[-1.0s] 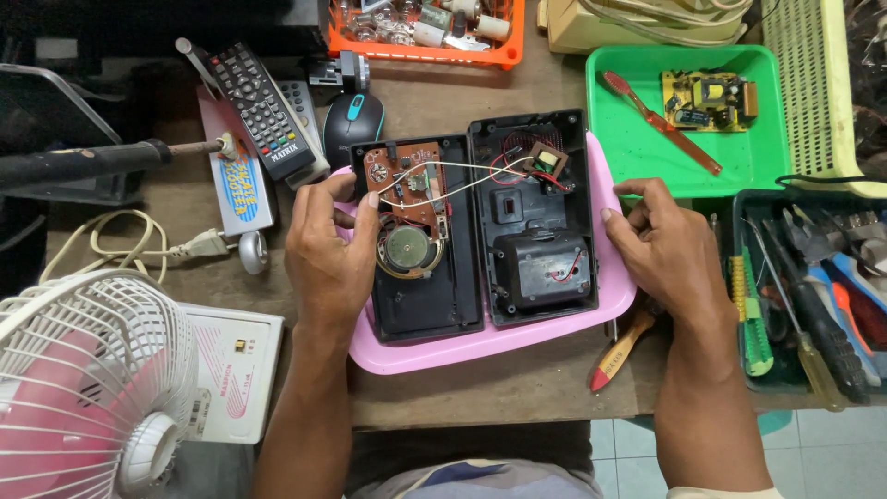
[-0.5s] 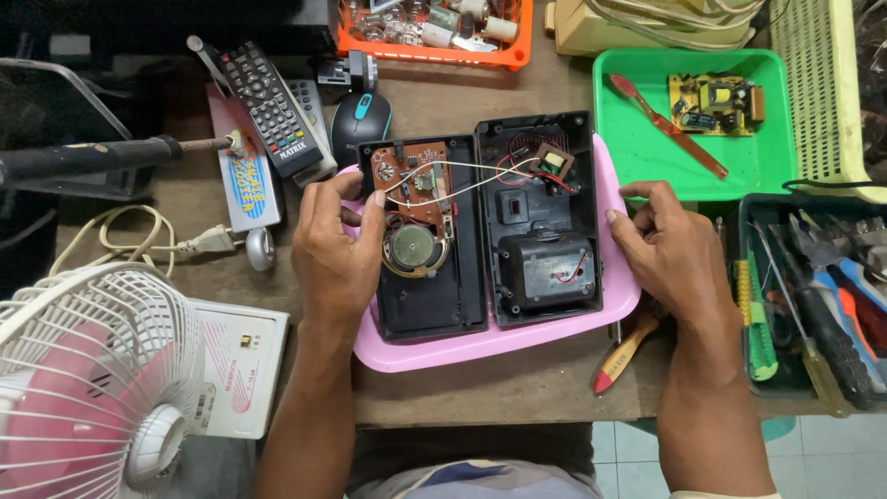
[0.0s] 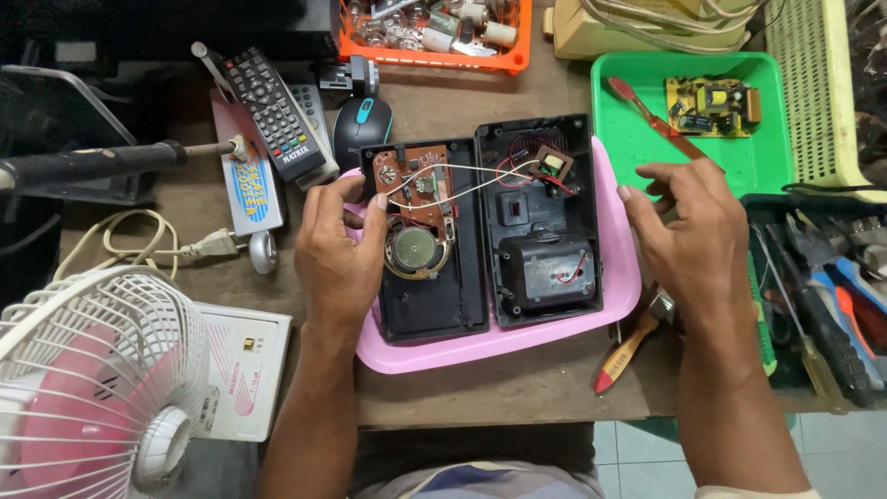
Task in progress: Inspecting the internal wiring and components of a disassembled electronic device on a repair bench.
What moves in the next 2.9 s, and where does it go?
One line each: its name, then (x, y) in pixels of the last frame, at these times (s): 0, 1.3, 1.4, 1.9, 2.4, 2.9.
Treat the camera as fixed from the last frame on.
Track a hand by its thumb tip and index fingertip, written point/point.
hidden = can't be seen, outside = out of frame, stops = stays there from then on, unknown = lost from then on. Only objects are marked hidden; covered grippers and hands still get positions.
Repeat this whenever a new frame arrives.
small transformer on green circuit board: (552, 165) (576, 174) (577, 173) (575, 176) (568, 177) (564, 171)
left hand: (378, 201)/(364, 183) (553, 182)/(561, 117) (551, 186)/(562, 125) (545, 190)/(557, 132) (564, 201)/(563, 165) (541, 188)/(550, 155)
right hand: (622, 192)/(638, 174) (592, 181)/(590, 166) (592, 180)/(590, 166) (594, 166)/(588, 149) (583, 162)/(573, 149) (585, 166)/(569, 149)

